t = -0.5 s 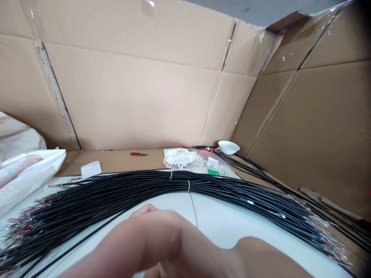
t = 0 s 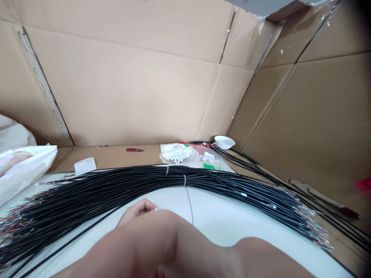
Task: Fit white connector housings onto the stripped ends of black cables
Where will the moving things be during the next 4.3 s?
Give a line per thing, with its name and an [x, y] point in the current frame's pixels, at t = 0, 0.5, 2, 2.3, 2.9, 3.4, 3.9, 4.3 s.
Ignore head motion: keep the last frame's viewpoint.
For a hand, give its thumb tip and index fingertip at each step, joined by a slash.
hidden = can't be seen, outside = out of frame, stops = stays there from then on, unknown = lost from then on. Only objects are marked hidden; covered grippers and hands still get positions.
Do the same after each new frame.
black cable with stripped end: hidden [177, 245] [188, 236] [187, 238] [188, 235] [189, 237] [188, 238] [189, 241]
small white connector housing: hidden [157, 209] [155, 206] [153, 205] stops

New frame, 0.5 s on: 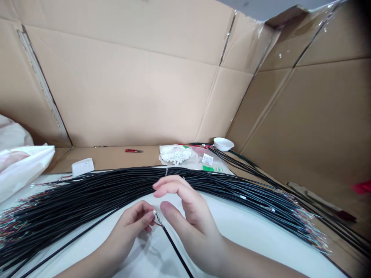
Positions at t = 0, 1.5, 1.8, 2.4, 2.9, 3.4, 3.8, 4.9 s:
black cable with stripped end: [176, 249] [186, 241] [186, 243] [187, 239] [187, 242] [187, 243] [187, 246] [187, 248]
small white connector housing: [155, 212] [153, 209] [151, 208] [149, 204] [149, 205] [151, 204] [149, 207] [150, 210]
left hand: [156, 210]/[155, 219] [156, 210]/[161, 207] [155, 207]/[159, 211] [151, 203]/[153, 205] [151, 203]/[155, 206] [150, 203]/[154, 201] [150, 204]/[152, 201] [152, 206]/[155, 201]
right hand: [166, 203]/[155, 201] [157, 210]/[157, 211] [154, 211]/[156, 210] [160, 197]/[162, 203] [160, 201]/[160, 206] [160, 200]/[159, 207] [160, 199]/[161, 205] [160, 200]/[163, 206]

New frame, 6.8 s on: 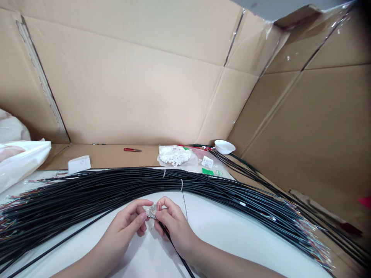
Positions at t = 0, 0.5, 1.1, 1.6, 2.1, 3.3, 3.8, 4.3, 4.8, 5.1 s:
black cable with stripped end: [181, 259] [182, 261] [182, 268] stops
small white connector housing: [146, 215] [145, 215] [146, 216] [147, 215] [147, 214] [153, 210] [151, 208] [150, 210] [149, 213] [149, 213]
left hand: [147, 212]/[153, 206] [146, 211]/[150, 205] [148, 214]/[156, 217] [149, 215]/[154, 214] [149, 215]/[156, 212] [151, 223]/[158, 207] [150, 226]/[159, 228] [145, 232]/[152, 231] [146, 215]/[150, 214] [147, 214]/[149, 216]
right hand: [157, 212]/[160, 210] [155, 207]/[158, 211] [157, 208]/[160, 213] [155, 211]/[156, 217] [154, 210]/[156, 216] [157, 205]/[158, 211] [158, 204]/[159, 210] [152, 209]/[156, 213] [151, 214]/[154, 218] [151, 215]/[153, 219]

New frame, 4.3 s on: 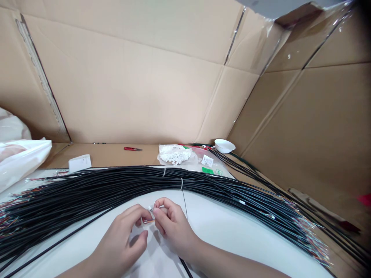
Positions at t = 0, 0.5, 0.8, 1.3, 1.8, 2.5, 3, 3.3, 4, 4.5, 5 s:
black cable with stripped end: [182, 262] [183, 264] [182, 263] [182, 263] [181, 262] [182, 270] [183, 272] [182, 271] [182, 272] [182, 273] [181, 270]
small white connector housing: [150, 208] [149, 211] [149, 211] [149, 211] [150, 209] [148, 211] stops
left hand: [146, 229]/[152, 229] [147, 212]/[151, 212] [147, 212]/[149, 214] [147, 212]/[148, 218] [149, 211]/[156, 206] [152, 210]/[155, 219] [152, 211]/[154, 219] [151, 212]/[153, 219] [153, 214]/[155, 222] [155, 216]/[155, 227] [152, 213]/[152, 220]
right hand: [153, 207]/[156, 211] [152, 212]/[154, 216] [151, 212]/[154, 216] [150, 212]/[152, 215] [153, 208]/[156, 215] [154, 214]/[155, 221] [154, 214]/[156, 221] [155, 214]/[156, 220] [154, 216]/[153, 223] [154, 216]/[153, 223] [153, 215]/[153, 219]

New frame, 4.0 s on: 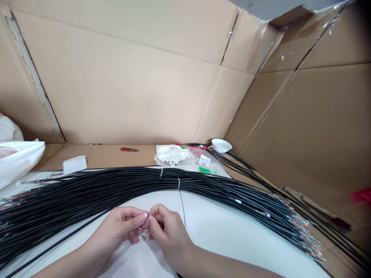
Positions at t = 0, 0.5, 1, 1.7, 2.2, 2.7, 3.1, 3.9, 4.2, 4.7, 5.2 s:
small white connector housing: [146, 215] [146, 217] [145, 215] [143, 208] stops
left hand: [149, 215]/[151, 224] [151, 217]/[151, 229] [148, 215]/[148, 222] [144, 206]/[141, 219] stops
right hand: [150, 218]/[150, 224] [150, 217]/[150, 225] [149, 216]/[149, 221] [147, 229]/[149, 207] [148, 229]/[149, 211] [150, 227]/[145, 223] [150, 228]/[143, 225] [149, 226]/[144, 224] [149, 224]/[147, 226] [153, 216]/[153, 200] [151, 219]/[142, 225]

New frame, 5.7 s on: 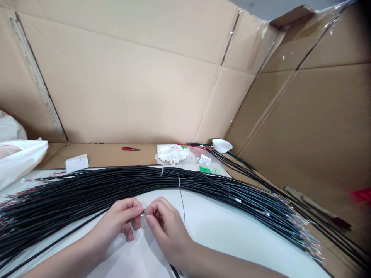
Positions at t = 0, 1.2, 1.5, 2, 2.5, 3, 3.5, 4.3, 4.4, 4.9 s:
black cable with stripped end: [174, 269] [175, 271] [177, 276] [177, 277] [177, 273] [176, 266] [173, 258] [167, 248] [168, 248] [174, 264]
small white connector housing: [144, 209] [145, 212] [144, 215] [144, 217] [146, 213] [142, 205] [144, 211] stops
left hand: [144, 205]/[144, 217] [146, 207]/[139, 223] [145, 211]/[141, 223] [147, 215]/[139, 227] [148, 209]/[146, 220] [143, 200]/[143, 211] [147, 209]/[149, 208] [145, 206]/[148, 202] [146, 207]/[150, 203] [147, 210]/[149, 205]
right hand: [152, 215]/[149, 220] [157, 219]/[154, 221] [156, 221]/[151, 223] [154, 222]/[150, 225] [153, 217]/[152, 207] [149, 217]/[147, 218] [153, 208]/[153, 217] [152, 205]/[155, 207] [153, 207]/[157, 199] [148, 217]/[146, 216]

